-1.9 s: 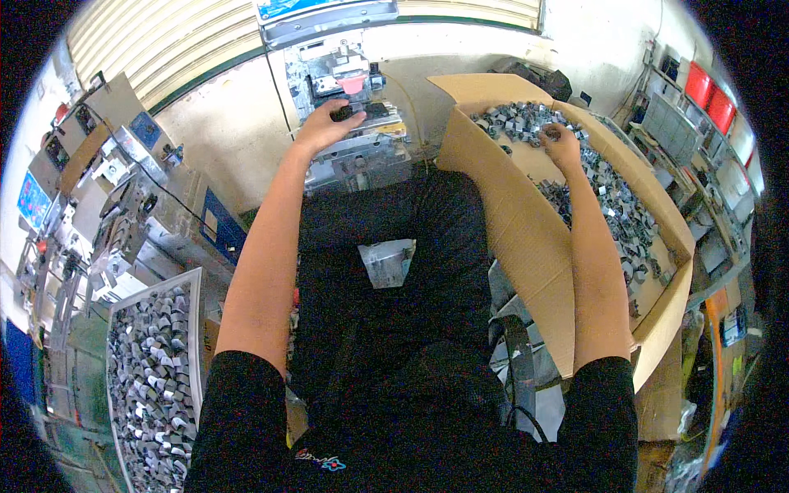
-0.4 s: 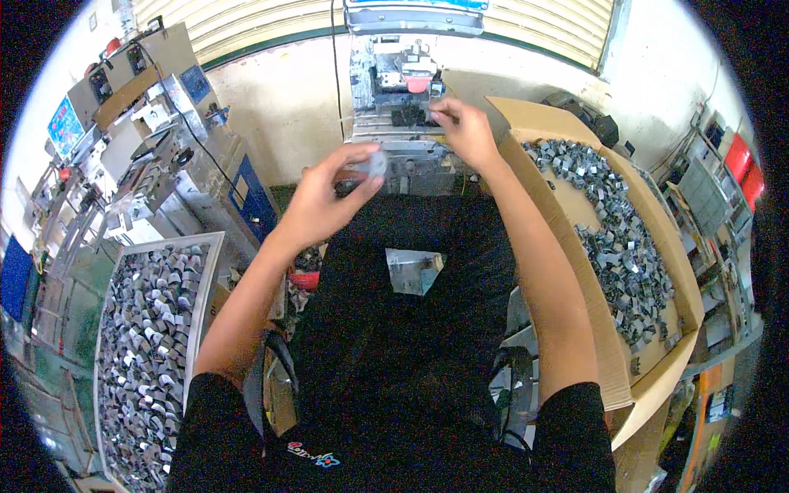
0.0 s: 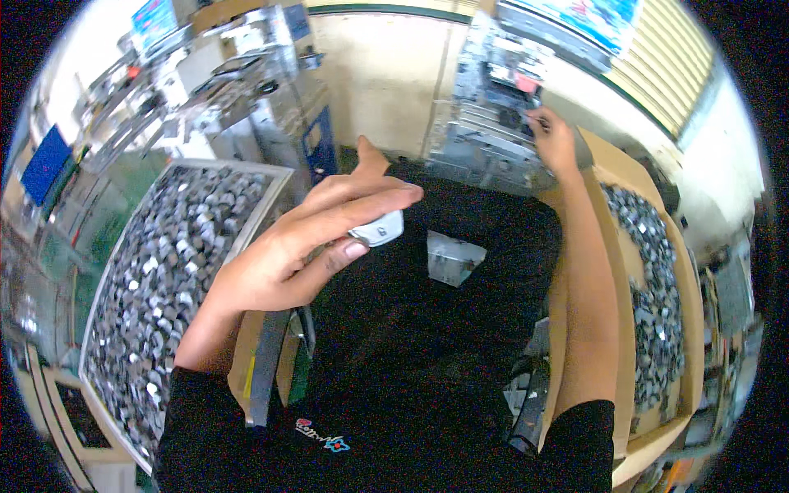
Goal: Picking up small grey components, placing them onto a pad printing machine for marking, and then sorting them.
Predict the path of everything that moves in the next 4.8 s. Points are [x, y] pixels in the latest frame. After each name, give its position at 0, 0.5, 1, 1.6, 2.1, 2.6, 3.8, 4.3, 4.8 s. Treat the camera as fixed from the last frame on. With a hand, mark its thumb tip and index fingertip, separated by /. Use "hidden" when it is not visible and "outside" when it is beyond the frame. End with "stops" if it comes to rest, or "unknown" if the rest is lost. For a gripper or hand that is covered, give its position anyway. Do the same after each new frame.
small grey plastic component: [380, 228] [303, 264] [122, 253] [138, 297] [137, 305] hidden hidden hidden hidden
small grey plastic component: [528, 115] [512, 116] hidden hidden hidden hidden [525, 114] [430, 218] [185, 216]
small grey plastic component: hidden hidden hidden hidden hidden hidden [646, 221] [566, 131] [525, 114]
left hand: [364, 243]/[406, 191] [296, 291]/[319, 228] [132, 258]/[113, 244] [145, 301]/[134, 292] [146, 307]/[134, 297] [200, 183]/[202, 173] [523, 122]/[516, 109] [417, 225]/[426, 197] [183, 227]/[181, 207]
right hand: [531, 117]/[531, 113] [519, 124]/[527, 118] [525, 167]/[537, 143] [529, 168]/[540, 144] [538, 162]/[541, 141] [584, 217]/[587, 205] [641, 217]/[646, 212] [564, 139]/[567, 129] [522, 117]/[524, 110]

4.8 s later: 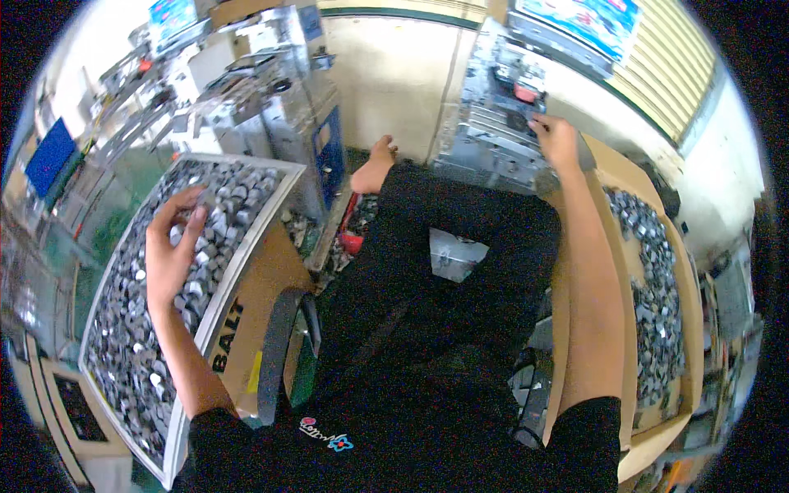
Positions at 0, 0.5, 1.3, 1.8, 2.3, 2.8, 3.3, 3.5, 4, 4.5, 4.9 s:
small grey plastic component: [203, 201] [156, 217] [148, 269] [155, 262] hidden hidden hidden hidden hidden hidden hidden
small grey plastic component: [533, 118] hidden hidden hidden hidden [530, 121] [535, 118] [525, 110] [369, 206] [200, 249] [276, 309]
small grey plastic component: hidden hidden hidden hidden hidden hidden [618, 174] [612, 173] [564, 138] [537, 117] [527, 121]
left hand: [202, 211]/[200, 192] [162, 227]/[150, 214] [157, 265]/[145, 256] [159, 260]/[149, 253] [283, 148]/[284, 135] [515, 127]/[508, 110] [535, 132]/[520, 110] [530, 124]/[516, 101] [357, 224]/[365, 188] [202, 271]/[197, 231] [284, 352]/[277, 281]
right hand: [530, 121]/[532, 114] [529, 130]/[539, 116] [527, 158]/[540, 139] [575, 158]/[578, 145] [639, 247]/[644, 241] [630, 226]/[639, 221] [620, 181]/[623, 171] [618, 182]/[619, 174] [568, 145]/[572, 142] [533, 119]/[537, 116] [528, 120]/[537, 119]

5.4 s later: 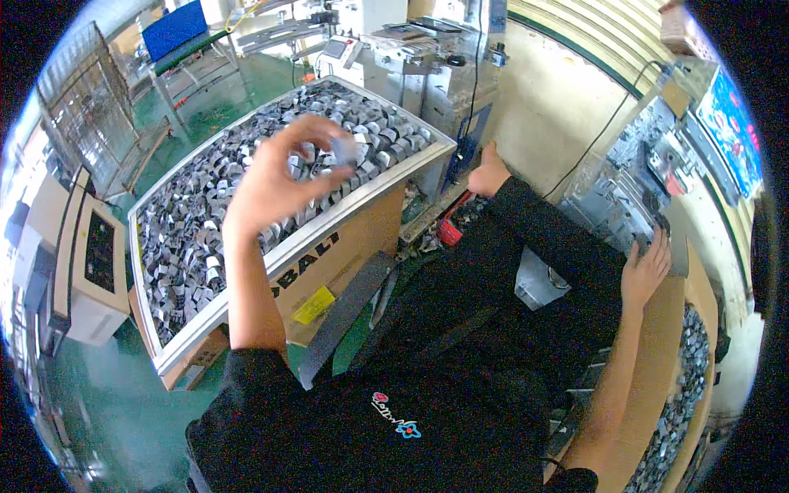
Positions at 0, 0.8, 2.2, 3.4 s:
small grey plastic component: [344, 150] [257, 173] hidden hidden
left hand: [343, 174]/[339, 135] [271, 172]/[249, 169] [385, 148]/[379, 145] [661, 214]/[652, 195]
right hand: [637, 240]/[660, 224] [609, 286]/[624, 269] [703, 310]/[704, 307] [703, 291]/[709, 289]

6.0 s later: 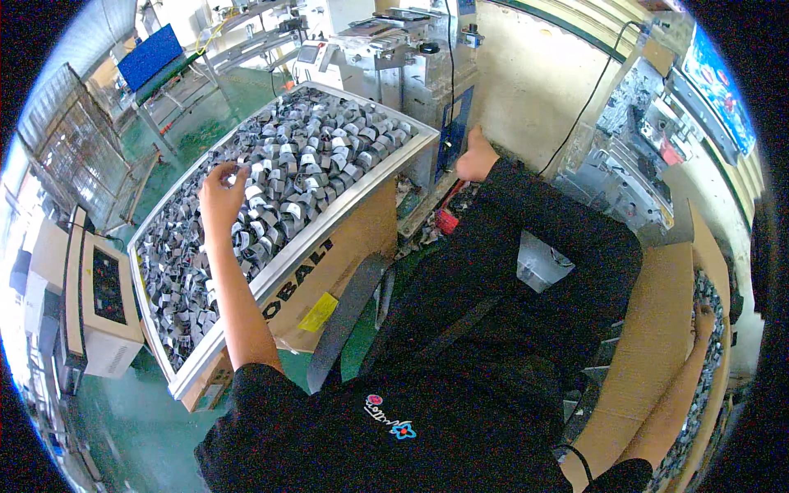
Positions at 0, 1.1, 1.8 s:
left hand: [246, 169]/[233, 165] [247, 180]/[237, 178] [418, 126]/[416, 121]
right hand: [473, 169]/[474, 168] [473, 158]/[476, 163] [464, 140]/[463, 138]

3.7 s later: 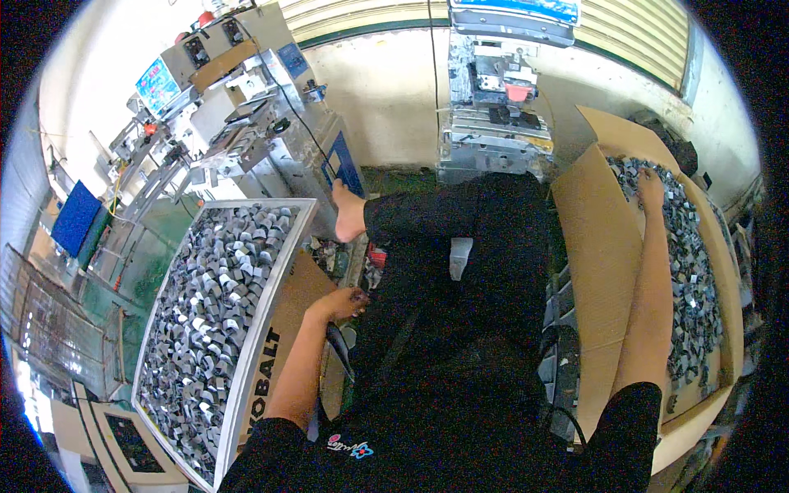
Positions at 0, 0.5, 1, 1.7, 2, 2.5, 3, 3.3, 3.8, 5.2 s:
small grey plastic component: [499, 115] [499, 115] [501, 111] [498, 106] [365, 149] [187, 224] [173, 275] [174, 306] [196, 307] hidden
small grey plastic component: hidden [643, 180] [563, 122] [524, 109] [520, 108] [505, 114] hidden hidden hidden hidden
left hand: [364, 305]/[368, 303] [379, 285]/[381, 282] [507, 116]/[500, 106] [509, 106]/[501, 94] [353, 157]/[354, 132] [178, 248]/[174, 233] [169, 291]/[158, 282] [172, 309]/[163, 312] [197, 308]/[184, 303] [328, 188]/[333, 171]
right hand: [638, 169]/[639, 169] [636, 175]/[642, 175] [560, 119]/[562, 115] [527, 116]/[529, 110] [517, 111]/[518, 105] [511, 115]/[519, 108] [525, 144]/[531, 119] [524, 156]/[529, 130] [526, 159]/[532, 132] [636, 220]/[637, 204]

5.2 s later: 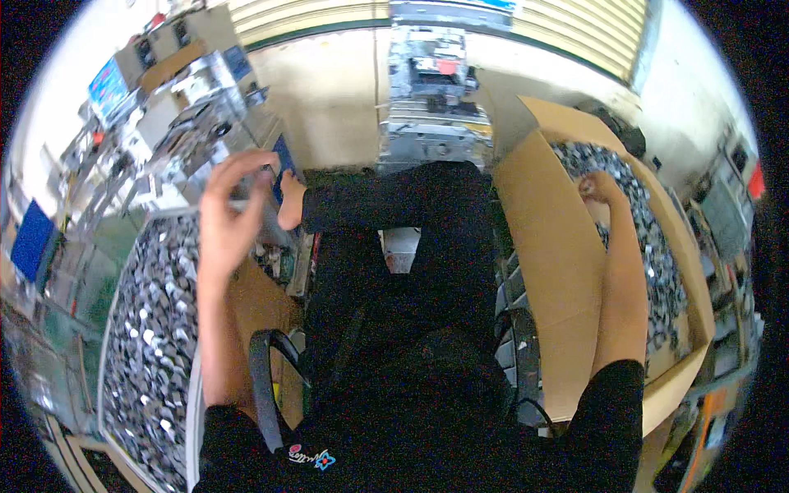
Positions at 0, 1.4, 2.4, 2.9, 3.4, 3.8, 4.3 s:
small grey plastic component: hidden [451, 95] [413, 74] [261, 148] [127, 251] [158, 291] [167, 295]
small grey plastic component: hidden [509, 105] [434, 99] [434, 99] hidden hidden hidden
left hand: [262, 178]/[267, 160] [456, 102]/[446, 92] [410, 66]/[411, 73] [254, 143]/[265, 139] [126, 256]/[118, 255] [164, 290]/[153, 283] [172, 294]/[159, 290]
right hand: [583, 199]/[583, 184] [502, 114]/[514, 101] [451, 110]/[459, 91] [528, 129]/[530, 115] [540, 208]/[530, 201] [360, 212]/[363, 201] [325, 200]/[323, 182]

